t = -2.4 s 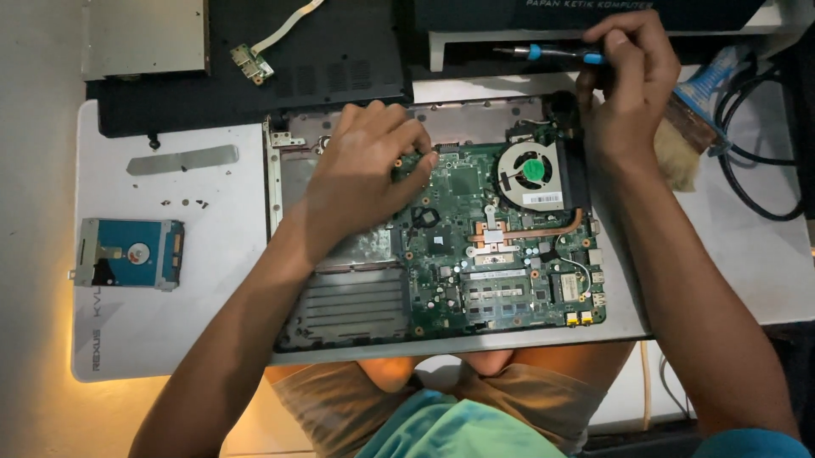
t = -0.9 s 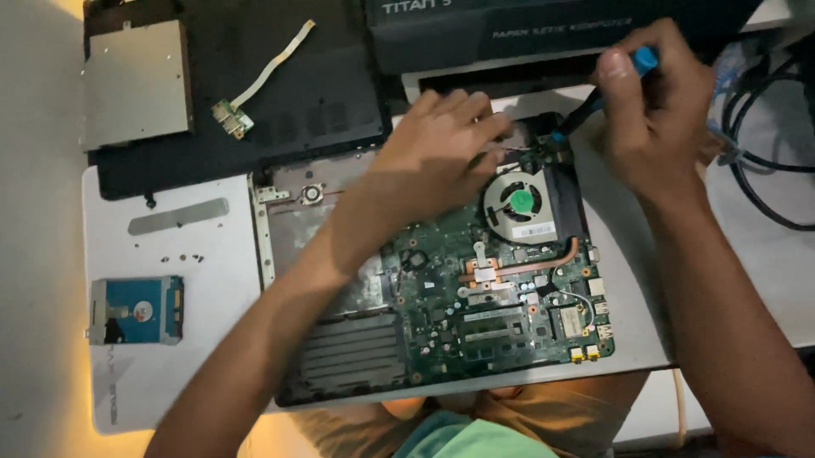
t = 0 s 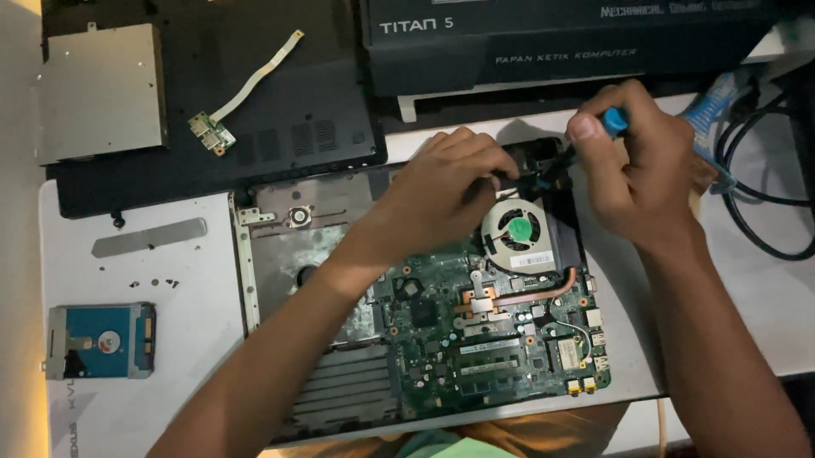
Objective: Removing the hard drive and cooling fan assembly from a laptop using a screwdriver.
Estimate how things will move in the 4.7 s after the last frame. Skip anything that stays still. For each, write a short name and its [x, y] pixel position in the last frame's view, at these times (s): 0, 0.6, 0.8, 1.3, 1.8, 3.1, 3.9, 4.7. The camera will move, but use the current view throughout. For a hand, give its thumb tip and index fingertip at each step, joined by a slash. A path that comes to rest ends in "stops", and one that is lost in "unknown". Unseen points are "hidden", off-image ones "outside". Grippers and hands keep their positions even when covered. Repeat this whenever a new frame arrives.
left hand: [485, 187]/[512, 179] [502, 199]/[514, 193] [503, 198]/[515, 189] [499, 202]/[513, 187] [495, 195]/[516, 175] [521, 236]/[509, 208] [522, 236]/[510, 205] [514, 233]/[512, 195]
right hand: [582, 123]/[582, 129] [570, 133]/[579, 143] [569, 133]/[576, 139] [557, 142]/[570, 146] [570, 162]/[633, 167] [546, 186]/[583, 184] [546, 197]/[528, 172] [522, 177]/[572, 160]

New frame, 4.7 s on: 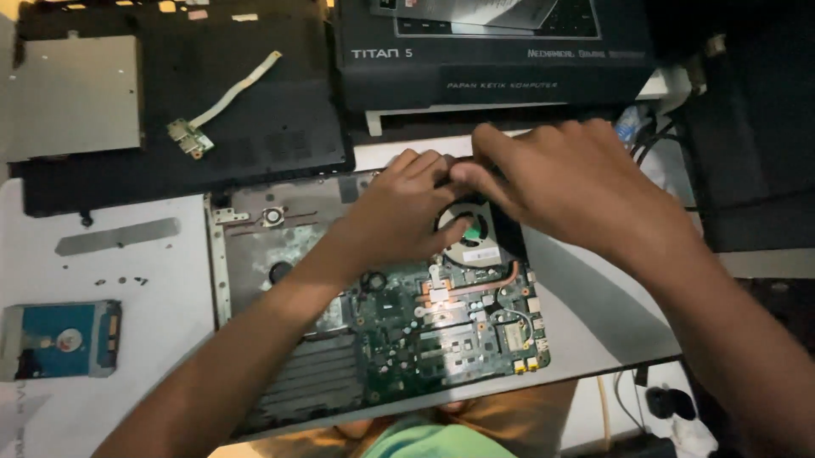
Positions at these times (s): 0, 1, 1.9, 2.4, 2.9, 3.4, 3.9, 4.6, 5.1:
left hand: [463, 224]/[460, 192] [458, 230]/[477, 180] [449, 204]/[453, 197] [453, 202]/[454, 195] [450, 206]/[464, 187] [455, 202]/[461, 188] [441, 189]/[446, 184] [450, 202]/[456, 188] [455, 218]/[459, 196]
right hand: [467, 170]/[504, 158] [488, 186]/[500, 141] [475, 182]/[513, 159] [501, 176]/[506, 161] [482, 176]/[508, 155] [497, 180]/[508, 167] [494, 171]/[516, 162] [512, 181]/[501, 152] [526, 160]/[521, 144]

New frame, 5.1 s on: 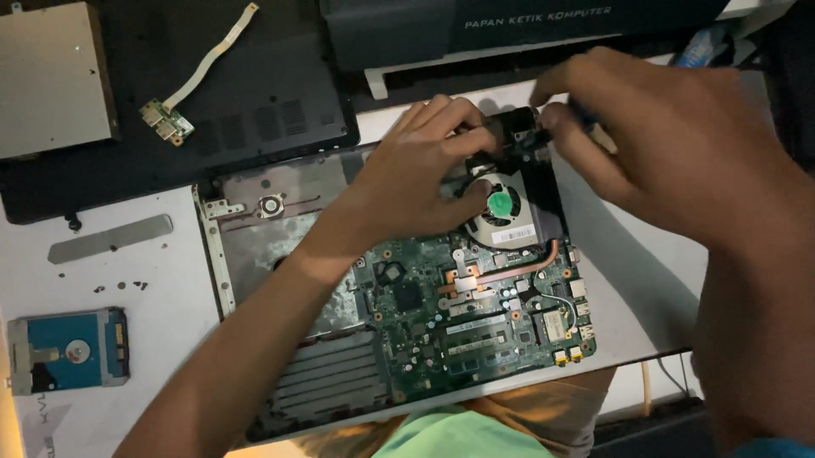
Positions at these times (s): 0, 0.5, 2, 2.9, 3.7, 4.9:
blue and black screwdriver: [550, 131] [633, 212] [597, 230] [581, 231] [598, 224] [606, 225]
left hand: [483, 186]/[488, 160] [486, 189]/[491, 161] [483, 188]/[488, 159] [483, 188]/[491, 161] [497, 209]/[497, 166] [495, 208]/[498, 172]
right hand: [571, 113]/[565, 94] [650, 200]/[640, 174] [619, 240]/[612, 207] [608, 241]/[593, 221] [580, 230]/[612, 198] [583, 229]/[612, 195]

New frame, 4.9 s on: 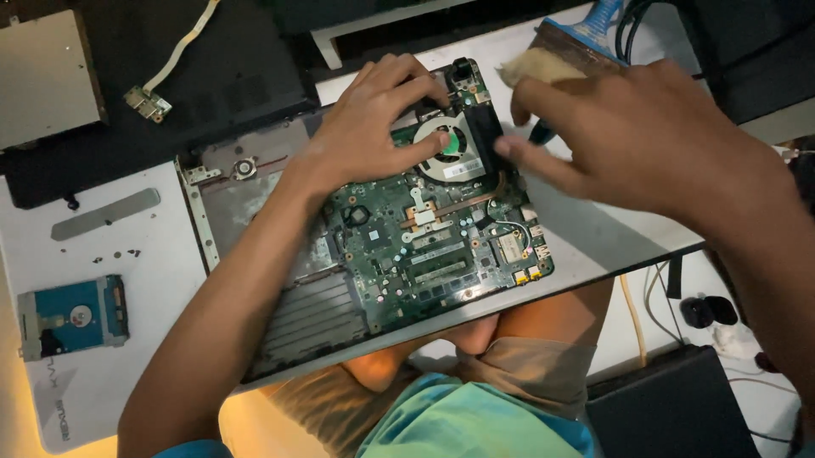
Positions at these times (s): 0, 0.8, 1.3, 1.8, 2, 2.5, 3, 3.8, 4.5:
blue and black screwdriver: [540, 134] [531, 140] [533, 138] [530, 145] [535, 142] [526, 135] [540, 147] [587, 99] [577, 86]
left hand: [442, 139]/[441, 105] [439, 145]/[441, 108] [441, 143]/[441, 109] [440, 142]/[439, 108] [442, 144]/[441, 111] [437, 148]/[441, 111] [440, 149]/[439, 115] [454, 197]/[456, 111] [465, 185]/[462, 119]
right hand: [518, 139]/[543, 106] [533, 136]/[529, 116] [518, 147]/[532, 115] [539, 163]/[517, 121] [550, 154]/[526, 118] [523, 148]/[532, 130] [520, 157]/[539, 125] [588, 82]/[592, 64] [602, 67]/[604, 62]

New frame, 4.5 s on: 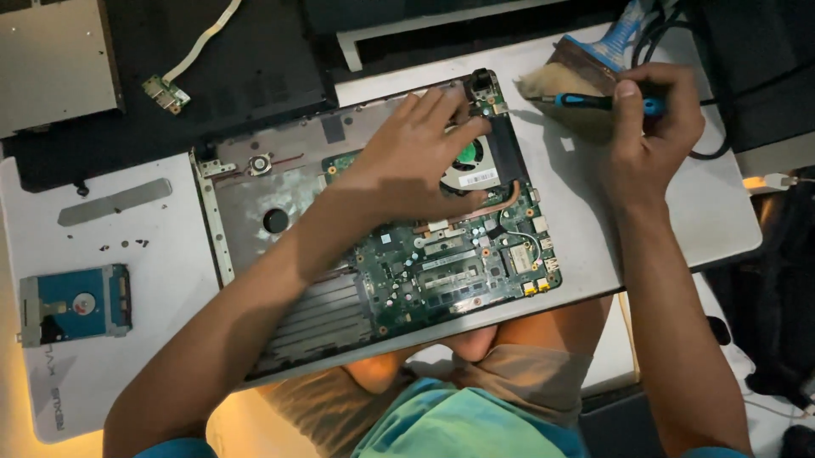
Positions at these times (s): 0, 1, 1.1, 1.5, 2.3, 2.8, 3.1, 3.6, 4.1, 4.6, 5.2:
blue and black screwdriver: [599, 103] [579, 112] [579, 112] [575, 112] [590, 160] [587, 159] [585, 160] [583, 158] [548, 12] [520, 53] [508, 74]
left hand: [479, 193]/[481, 126] [486, 193]/[483, 113] [485, 194]/[479, 116] [487, 192]/[487, 108] [475, 189]/[468, 134] [476, 191]/[463, 135] [477, 192]/[466, 133] [475, 193]/[466, 133] [444, 165]/[452, 116] [449, 164]/[445, 112] [447, 164]/[443, 111]
right hand: [626, 86]/[629, 82] [603, 96]/[603, 90] [605, 97]/[606, 88] [600, 95]/[600, 89] [604, 139]/[609, 122] [603, 137]/[605, 127] [598, 136]/[598, 123] [600, 137]/[600, 123] outside [534, 18]/[532, 22] [511, 54]/[519, 46]

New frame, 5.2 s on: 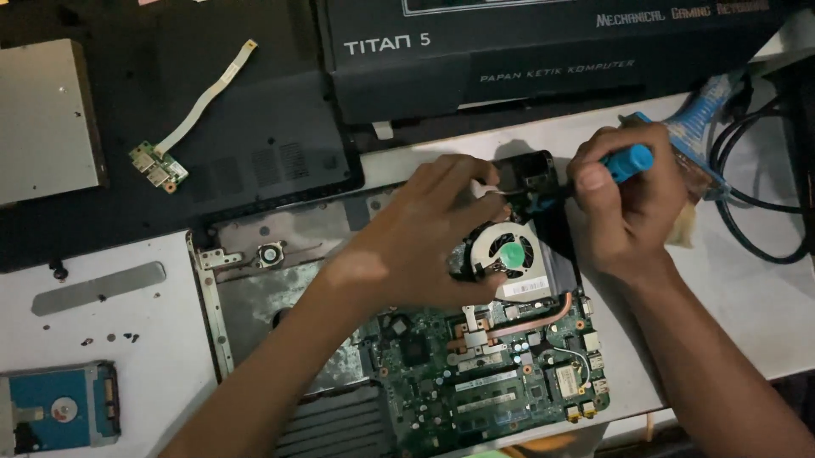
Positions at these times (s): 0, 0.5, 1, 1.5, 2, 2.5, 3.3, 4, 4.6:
blue and black screwdriver: [579, 186] [588, 177] [604, 207] [582, 199] [573, 196] [608, 159] [583, 323] [556, 332] [533, 329]
left hand: [495, 276]/[495, 213] [496, 278]/[497, 215] [493, 277]/[496, 215] [500, 273]/[502, 210] [497, 276]/[492, 220] [494, 267]/[491, 211] [487, 254]/[504, 231] [450, 346]/[480, 285] [446, 352]/[461, 298]
right hand: [586, 165]/[596, 156] [604, 150]/[604, 144] [589, 227]/[579, 210] [552, 209]/[561, 189] [590, 218]/[579, 170] [616, 145]/[628, 137] [597, 306]/[591, 300] [572, 319]/[562, 310] [543, 318]/[534, 308]

